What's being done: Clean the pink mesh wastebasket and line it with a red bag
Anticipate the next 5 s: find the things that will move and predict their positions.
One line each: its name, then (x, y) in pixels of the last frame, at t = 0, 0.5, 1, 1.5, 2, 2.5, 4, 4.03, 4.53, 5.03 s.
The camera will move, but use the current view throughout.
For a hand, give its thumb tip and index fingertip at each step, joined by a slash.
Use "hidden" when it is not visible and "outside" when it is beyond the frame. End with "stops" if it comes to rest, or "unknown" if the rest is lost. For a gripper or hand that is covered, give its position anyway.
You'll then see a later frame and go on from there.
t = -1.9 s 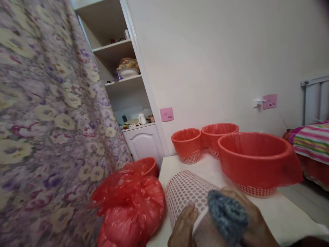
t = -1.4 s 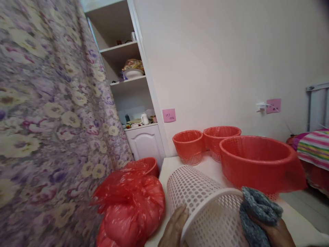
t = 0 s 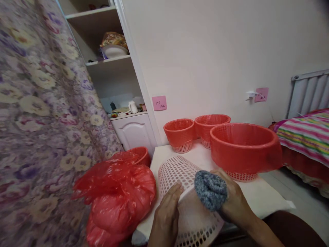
pink mesh wastebasket: (188, 197) (193, 193) (192, 196) (194, 187) (192, 197) (193, 196) (192, 198) (192, 199) (192, 197) (195, 195)
blue-gray cleaning cloth: (211, 189) (240, 195) (227, 192) (237, 187) (232, 190) (230, 185) (237, 212) (236, 213) (227, 184) (232, 220)
left hand: (174, 206)/(183, 191) (169, 210)/(178, 193) (172, 203)/(182, 187) (168, 204)/(177, 186) (174, 200)/(183, 183) (171, 204)/(177, 187) (173, 203)/(183, 187) (172, 203)/(182, 187) (174, 199)/(181, 182) (173, 200)/(180, 183)
right hand: (213, 191)/(205, 179) (231, 192)/(231, 184) (221, 192)/(218, 184) (228, 187)/(227, 178) (223, 190)/(222, 184) (224, 186)/(223, 179) (231, 206)/(232, 201) (232, 206)/(232, 202) (223, 185)/(219, 180) (228, 221)/(226, 215)

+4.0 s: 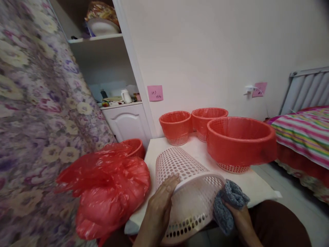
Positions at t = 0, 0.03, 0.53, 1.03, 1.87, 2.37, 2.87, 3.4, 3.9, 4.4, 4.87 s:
pink mesh wastebasket: (187, 191) (187, 192) (187, 191) (190, 189) (190, 184) (190, 187) (194, 182) (193, 190) (202, 185) (200, 184) (202, 188)
blue-gray cleaning cloth: (229, 203) (228, 204) (223, 177) (224, 211) (180, 219) (191, 213) (203, 206) (193, 224) (194, 226) stops
left hand: (166, 197)/(178, 181) (166, 197)/(177, 181) (168, 193)/(176, 176) (166, 193)/(175, 176) (165, 211)/(164, 189) (169, 211)/(170, 190) (170, 211)/(174, 190) (167, 224)/(158, 210) (172, 207)/(172, 186) (172, 206)/(172, 188) (167, 218)/(160, 201)
right hand: (224, 197)/(225, 192) (225, 198)/(225, 193) (218, 178)/(215, 174) (220, 211)/(218, 205) (185, 228)/(179, 214) unknown

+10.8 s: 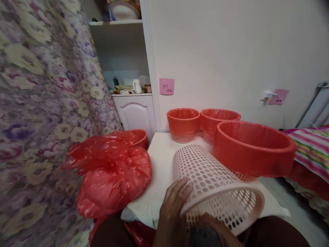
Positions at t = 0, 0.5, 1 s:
pink mesh wastebasket: (213, 186) (198, 178) (201, 178)
blue-gray cleaning cloth: (204, 235) (207, 218) (210, 205)
left hand: (178, 208)/(192, 187) (175, 211)/(186, 179) (181, 202)/(191, 176)

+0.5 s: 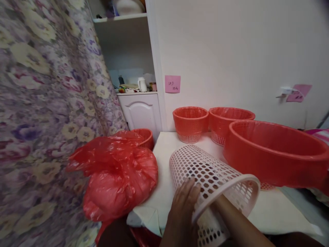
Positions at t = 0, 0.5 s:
blue-gray cleaning cloth: (221, 232) (224, 216)
left hand: (185, 224)/(198, 189) (192, 214)/(204, 185)

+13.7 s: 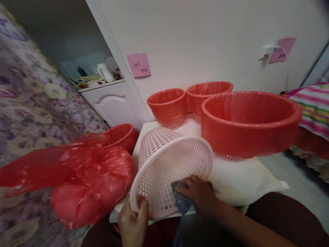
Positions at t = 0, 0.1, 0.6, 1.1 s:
blue-gray cleaning cloth: (181, 196) (185, 186) (170, 210) (193, 173)
left hand: (143, 197)/(143, 197) (144, 195)/(143, 194) (151, 195)/(149, 192) (152, 194)/(148, 189)
right hand: (187, 196)/(175, 189) (195, 188)/(181, 180) (183, 225)/(166, 199) (205, 179)/(192, 165)

